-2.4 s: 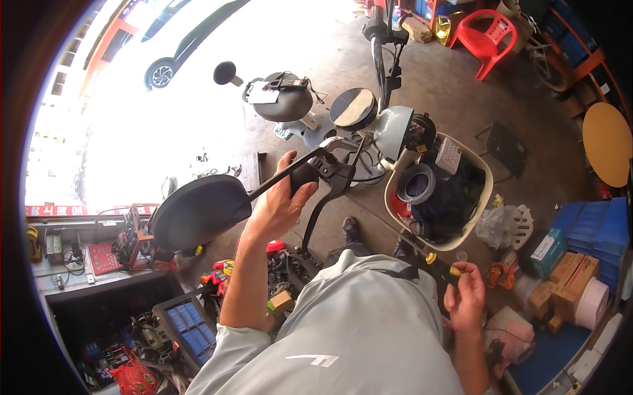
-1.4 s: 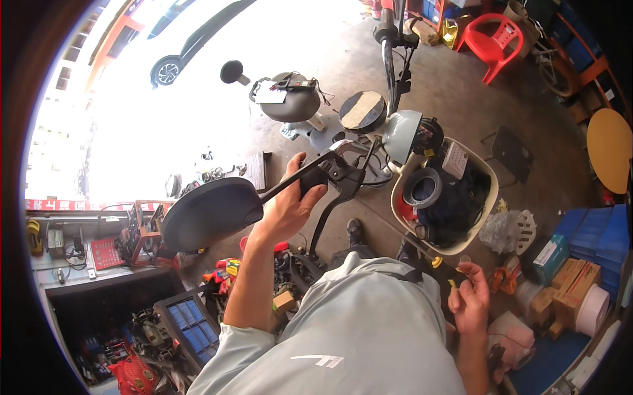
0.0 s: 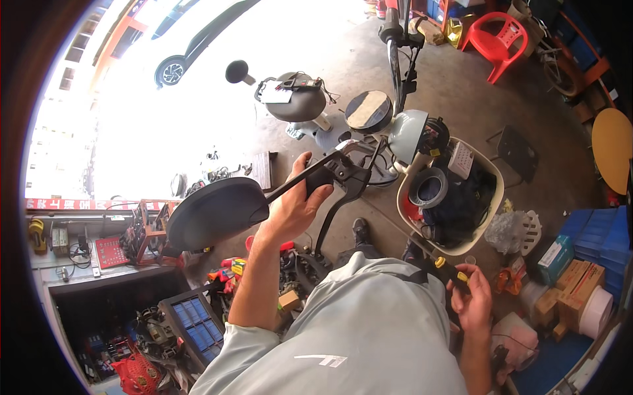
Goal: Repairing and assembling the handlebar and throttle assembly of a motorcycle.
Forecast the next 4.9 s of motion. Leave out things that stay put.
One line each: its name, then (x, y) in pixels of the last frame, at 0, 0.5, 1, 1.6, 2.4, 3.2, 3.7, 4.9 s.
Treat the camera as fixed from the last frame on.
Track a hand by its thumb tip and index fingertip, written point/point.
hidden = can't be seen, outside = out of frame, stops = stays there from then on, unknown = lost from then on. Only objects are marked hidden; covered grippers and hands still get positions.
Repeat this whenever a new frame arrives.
right hand: (466, 278)/(461, 266) (472, 271)/(463, 263) (476, 265)/(468, 257) (490, 263)/(477, 257) (488, 262)/(475, 254) (485, 263)/(474, 255) (476, 261)/(466, 256) (474, 261)/(468, 253)

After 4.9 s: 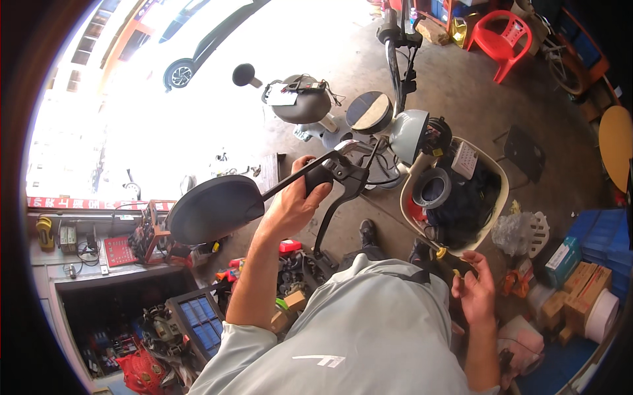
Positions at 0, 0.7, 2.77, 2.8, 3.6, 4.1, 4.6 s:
right hand: (475, 261)/(469, 253) (474, 266)/(464, 258) (460, 267)/(455, 259) (458, 268)/(453, 261) (459, 267)/(458, 255) (458, 270)/(452, 257) (458, 263)/(458, 250)

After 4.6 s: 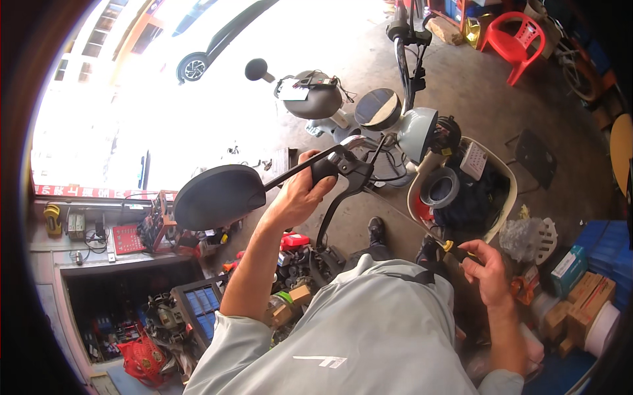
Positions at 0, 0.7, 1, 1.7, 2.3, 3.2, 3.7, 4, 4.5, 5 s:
long screwdriver with yellow and black handle: (439, 241) (438, 242) (473, 246) (473, 228) (459, 193) (422, 236) (419, 235) (417, 237) (414, 237) (420, 237)
black rear-view mirror and brake lever assembly: (300, 167) (300, 167) (300, 167) (308, 167) (311, 174) (315, 178) stops
left hand: (333, 180)/(324, 160) (335, 179)/(328, 161) (335, 181)/(323, 157) (348, 200)/(349, 208) (350, 200)/(343, 205) (343, 197)/(342, 200) (344, 197)/(344, 202) (311, 179)/(302, 164) (321, 161)/(318, 153) (321, 161)/(316, 154)
right hand: (462, 265)/(463, 251) (459, 269)/(459, 252) (489, 282)/(492, 265) (482, 273)/(484, 256) (426, 232)/(426, 219) (459, 282)/(459, 260) (455, 278)/(456, 257) (451, 287)/(449, 264) (450, 276)/(453, 262) (459, 273)/(463, 257)

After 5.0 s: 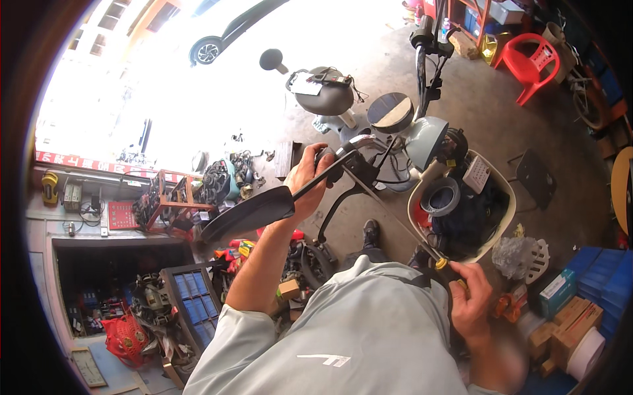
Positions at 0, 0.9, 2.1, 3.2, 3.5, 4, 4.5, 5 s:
black rear-view mirror and brake lever assembly: (320, 177) (323, 180) (322, 180) (325, 184) (333, 187) (332, 184) (327, 183) (328, 181)
left hand: (331, 157)/(326, 150) (339, 167)/(330, 153) (345, 179)/(328, 150) (344, 180)/(322, 145) (344, 181)/(322, 147) (342, 180)/(323, 145) stops
right hand: (453, 281)/(458, 266) (447, 284)/(451, 270) (444, 287)/(446, 271) (442, 284)/(446, 266) (443, 287)/(448, 270) (443, 287)/(441, 277) (444, 283)/(443, 273) (445, 280)/(449, 265)

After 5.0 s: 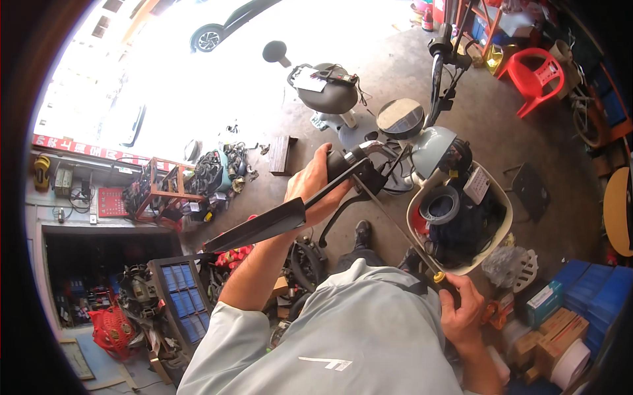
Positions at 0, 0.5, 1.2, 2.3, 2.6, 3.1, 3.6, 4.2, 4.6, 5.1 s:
long screwdriver with yellow and black handle: (418, 254) (418, 255) (417, 255) (415, 256) (417, 254) (453, 274) (420, 266) (417, 263) stops
left hand: (350, 181)/(329, 146) (347, 180)/(327, 145) (347, 180)/(326, 149) (347, 179)/(325, 149) (348, 180)/(325, 146) (347, 186)/(327, 146) (336, 198)/(323, 164) (346, 210)/(349, 197) stops
right hand: (444, 290)/(450, 277) (443, 290)/(447, 280) (443, 291)/(446, 281) (441, 291)/(441, 283) (443, 288)/(442, 280) (468, 301)/(468, 295) (434, 294)/(437, 284) (430, 290)/(433, 280) stops

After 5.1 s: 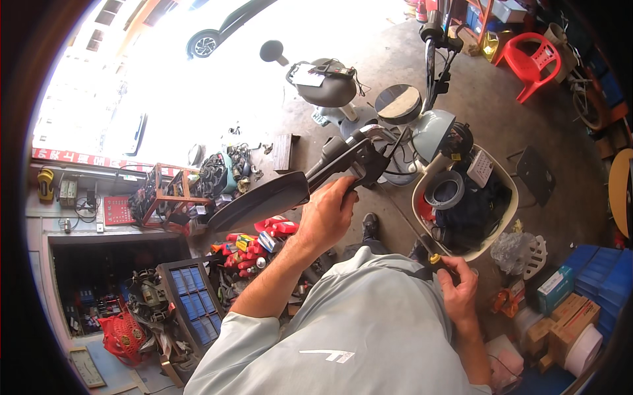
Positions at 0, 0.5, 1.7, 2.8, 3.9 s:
long screwdriver with yellow and black handle: (424, 245) (419, 242) (421, 236) (419, 238) (435, 255)
left hand: (351, 195)/(353, 183) (335, 148)/(324, 132) stops
right hand: (442, 271)/(443, 260) (436, 271)/(441, 259) (440, 266)/(444, 249) (436, 267)/(438, 255) (460, 278)/(450, 277)

